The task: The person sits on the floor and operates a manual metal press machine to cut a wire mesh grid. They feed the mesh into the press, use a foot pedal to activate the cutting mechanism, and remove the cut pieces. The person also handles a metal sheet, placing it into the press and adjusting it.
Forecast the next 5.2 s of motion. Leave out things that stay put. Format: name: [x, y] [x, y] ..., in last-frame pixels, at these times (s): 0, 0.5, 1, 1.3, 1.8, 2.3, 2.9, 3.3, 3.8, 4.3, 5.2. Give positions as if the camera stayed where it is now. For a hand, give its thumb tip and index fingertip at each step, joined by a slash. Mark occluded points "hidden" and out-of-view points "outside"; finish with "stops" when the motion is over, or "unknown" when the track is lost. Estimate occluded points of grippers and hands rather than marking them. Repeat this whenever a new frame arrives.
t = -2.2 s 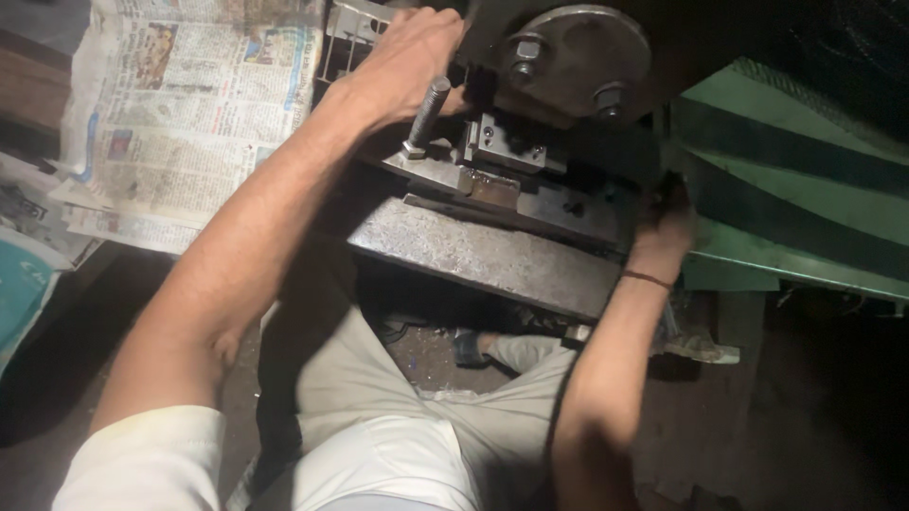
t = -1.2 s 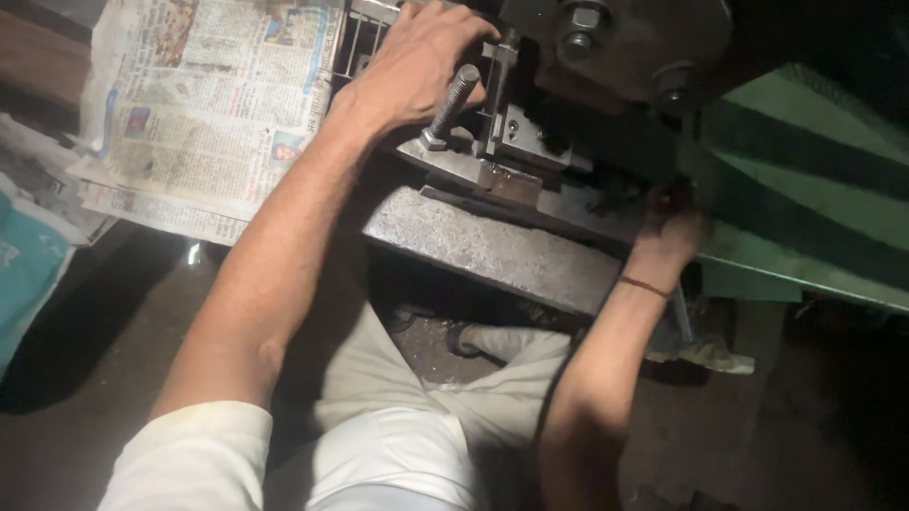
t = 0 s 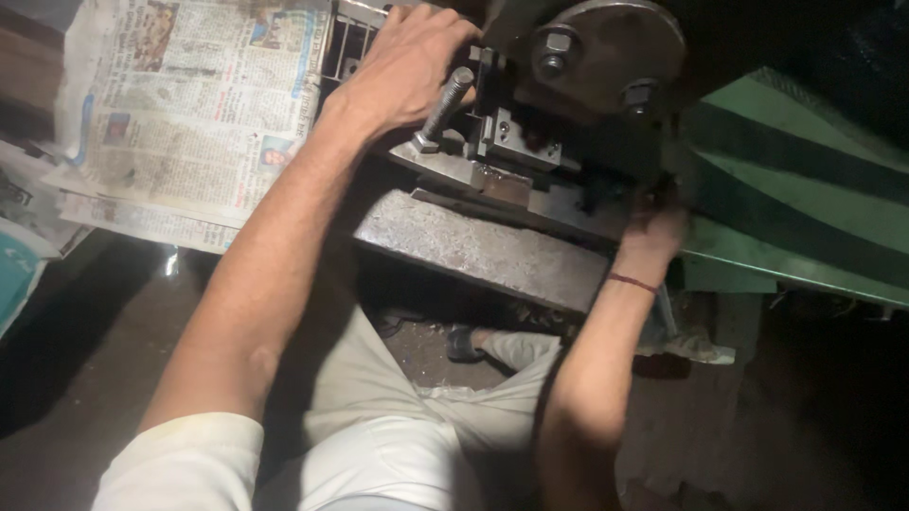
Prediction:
wire mesh grid: [349, 45] [328, 50] [339, 52] [338, 45] [351, 71] [351, 118] [382, 110] [334, 34] [345, 42] [353, 35] [349, 34]
long dark metal strip: [781, 220] [774, 218] [778, 224] [787, 225] [780, 215] [768, 247] [804, 296] [838, 184] [788, 203] [795, 198] [793, 196]
left hand: [478, 85]/[474, 27] [460, 94]/[450, 48] [470, 95]/[473, 38] [469, 91]/[474, 30] [468, 110]/[474, 50] [469, 135]/[467, 94] [484, 140]/[485, 99] [469, 68]/[474, 5] [486, 79]/[480, 24] [483, 80]/[481, 4] [470, 63]/[487, 5]
right hand: [675, 189]/[668, 174] [682, 188]/[677, 169] [648, 184]/[661, 171] [651, 182]/[665, 169] [643, 185]/[662, 173] [643, 205]/[658, 184] [651, 213]/[665, 204] [683, 150]/[699, 135] [649, 178]/[668, 162] [678, 174]/[680, 163] [666, 168]/[678, 150]

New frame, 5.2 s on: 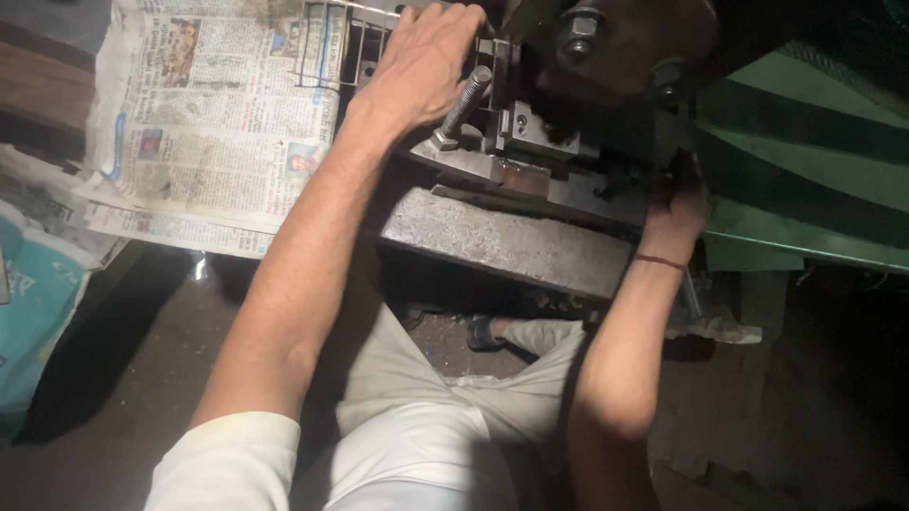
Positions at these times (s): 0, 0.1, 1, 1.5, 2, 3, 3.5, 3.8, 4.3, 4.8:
wire mesh grid: [341, 50] [339, 51] [321, 53] [324, 48] [323, 45] [322, 47] [328, 47] [322, 49] stops
long dark metal strip: [795, 189] [794, 190] [796, 190] [801, 198] [813, 191] [805, 201] [790, 204] [784, 205] [790, 205] [782, 202]
left hand: [461, 72]/[475, 14] [460, 71]/[473, 18] [476, 83]/[472, 33] [483, 80]/[481, 23] [475, 81]/[480, 19] [472, 79]/[475, 27] [462, 76]/[476, 25] [459, 75]/[476, 28] [475, 86]/[473, 33] [460, 75]/[485, 26]
right hand: [665, 165]/[677, 147] [662, 171]/[679, 154] [665, 165]/[673, 148] [675, 161]/[671, 144] [673, 167]/[678, 157] [679, 164]/[675, 151] [676, 168]/[668, 152] [671, 168]/[666, 156] [687, 166]/[674, 152] [652, 168]/[669, 154]

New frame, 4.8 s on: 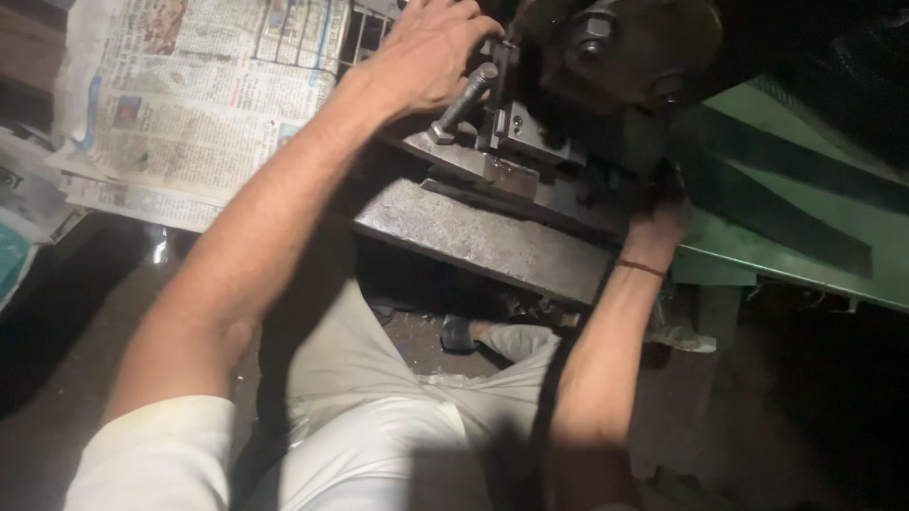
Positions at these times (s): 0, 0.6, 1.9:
left hand: [464, 71]/[492, 23] [483, 91]/[491, 27] [494, 80]/[493, 28]
right hand: [646, 176]/[663, 162] [676, 182]/[671, 168] [676, 178]/[673, 163]

